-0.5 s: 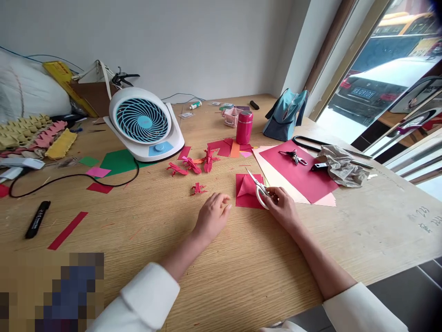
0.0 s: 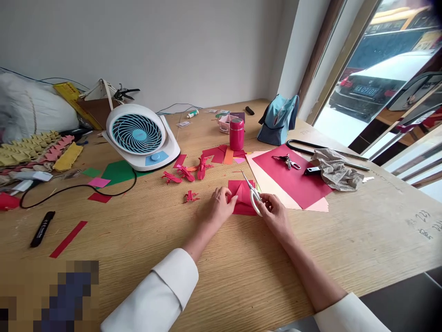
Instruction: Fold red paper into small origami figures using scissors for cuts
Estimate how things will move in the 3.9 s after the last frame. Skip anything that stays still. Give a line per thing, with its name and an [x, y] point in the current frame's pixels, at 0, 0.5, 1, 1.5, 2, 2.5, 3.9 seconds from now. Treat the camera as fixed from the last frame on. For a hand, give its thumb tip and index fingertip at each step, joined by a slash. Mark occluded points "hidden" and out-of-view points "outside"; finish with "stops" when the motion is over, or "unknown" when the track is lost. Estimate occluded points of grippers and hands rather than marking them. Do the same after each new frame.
white-handled scissors: [254, 195] [256, 190] [251, 203] [248, 203] [243, 201] stops
folded red paper triangle: [241, 194] [246, 199] [221, 220] [220, 234] [212, 231] [208, 225] [204, 228]
left hand: [235, 197]/[232, 197] [246, 204]/[239, 203] [209, 227]/[208, 232] [196, 241]/[196, 247] [194, 242]/[187, 247] [196, 222]/[197, 220] [191, 224]/[195, 220]
right hand: [257, 199]/[257, 198] [262, 202]/[261, 200] [256, 209]/[255, 202] [252, 210]/[253, 203] [230, 209]/[230, 205] [193, 225]/[200, 222] [198, 219]/[199, 221]

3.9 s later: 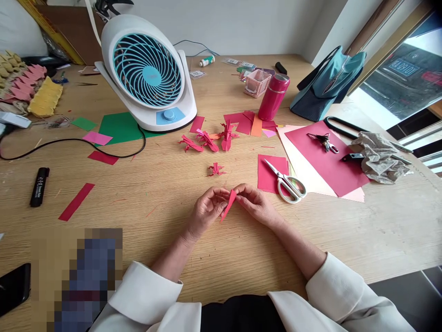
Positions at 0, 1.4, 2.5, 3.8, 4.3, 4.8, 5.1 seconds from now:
folded red paper triangle: [229, 203] [223, 205] [245, 207] [234, 213] [230, 213] [231, 209] [235, 210]
left hand: [229, 201]/[229, 196] [207, 193]/[226, 187] [234, 209]/[236, 208] [225, 206]/[223, 214] [224, 203]/[227, 208] [224, 203]/[228, 206] [229, 210]/[237, 208]
right hand: [235, 196]/[233, 198] [236, 202]/[234, 195] [244, 190]/[242, 188] [237, 197]/[233, 197] [235, 207]/[228, 209] [238, 200]/[232, 202] [242, 197]/[236, 199]

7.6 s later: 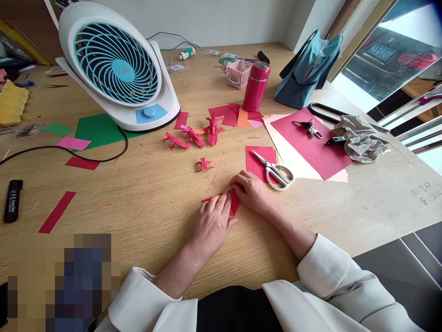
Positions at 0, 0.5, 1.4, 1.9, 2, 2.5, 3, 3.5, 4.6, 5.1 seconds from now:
folded red paper triangle: [233, 202] [232, 201] [232, 200] [225, 203] [224, 206] [231, 207] [228, 208] [227, 209] stops
left hand: [234, 217]/[231, 197] [236, 219]/[233, 197] [240, 223]/[233, 197] [233, 231]/[229, 203] [233, 234]/[229, 206] [235, 231]/[230, 206] [222, 212]/[224, 206] [222, 212]/[225, 204] [218, 212]/[223, 205] [218, 212]/[223, 205]
right hand: [235, 185]/[231, 187] [235, 185]/[231, 187] [235, 185]/[231, 187] [235, 190]/[238, 193] [234, 193]/[240, 195] [236, 199]/[235, 196] [235, 197]/[235, 194] [230, 201]/[235, 202] [232, 206]/[224, 208] [229, 201]/[231, 207]

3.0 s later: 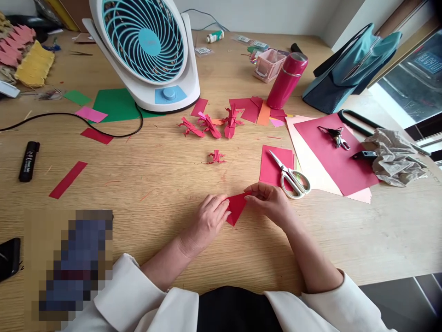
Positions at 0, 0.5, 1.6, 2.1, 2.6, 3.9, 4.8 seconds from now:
right hand: [245, 197]/[244, 194] [238, 200]/[243, 202] [239, 206]/[231, 206] [237, 199]/[238, 206] [241, 199]/[233, 195] [240, 213]/[231, 213] [244, 213]/[230, 213]

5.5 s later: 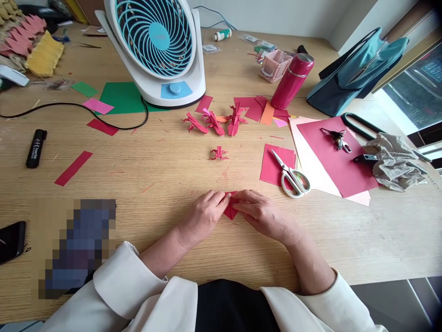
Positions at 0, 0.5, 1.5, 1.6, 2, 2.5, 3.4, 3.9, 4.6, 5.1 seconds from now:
left hand: [224, 204]/[232, 195] [223, 207]/[232, 197] [222, 208]/[233, 198] [222, 209]/[233, 198] [223, 209]/[232, 200] [225, 211]/[232, 204] [225, 210]/[230, 207] [225, 210]/[232, 205] [225, 212]/[230, 209] [237, 207]/[228, 195]
right hand: [242, 209]/[230, 211] [242, 209]/[229, 211] [242, 211]/[229, 208] [242, 211]/[229, 208] [242, 213]/[227, 206] [243, 211]/[231, 204] [241, 207]/[230, 202] [247, 207]/[236, 209] [254, 208]/[246, 216] [253, 199]/[243, 203]

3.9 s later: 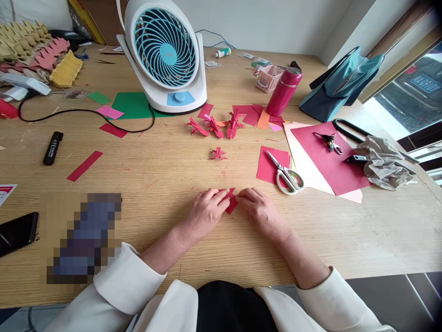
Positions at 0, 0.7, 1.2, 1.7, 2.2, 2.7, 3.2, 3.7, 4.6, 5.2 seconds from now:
folded red paper triangle: [231, 202] [233, 201] [232, 199] [235, 192] [226, 194] [224, 192] [222, 192] [221, 191] [224, 200] [229, 196]
left hand: [224, 205]/[230, 201] [224, 207]/[228, 205] [235, 204]/[226, 192] [238, 190]/[236, 192] [227, 186]/[225, 195] [223, 181]/[218, 191] [222, 180]/[219, 189] [221, 179]/[216, 187] [227, 188]/[221, 195] [225, 187]/[225, 187]
right hand: [244, 203]/[233, 205] [251, 203]/[243, 211] [249, 195]/[241, 198] [242, 191]/[242, 189] [223, 194]/[234, 198] [226, 200]/[234, 206] [227, 201]/[236, 208] [229, 204]/[236, 208] [229, 198]/[237, 205] [233, 190]/[240, 200]

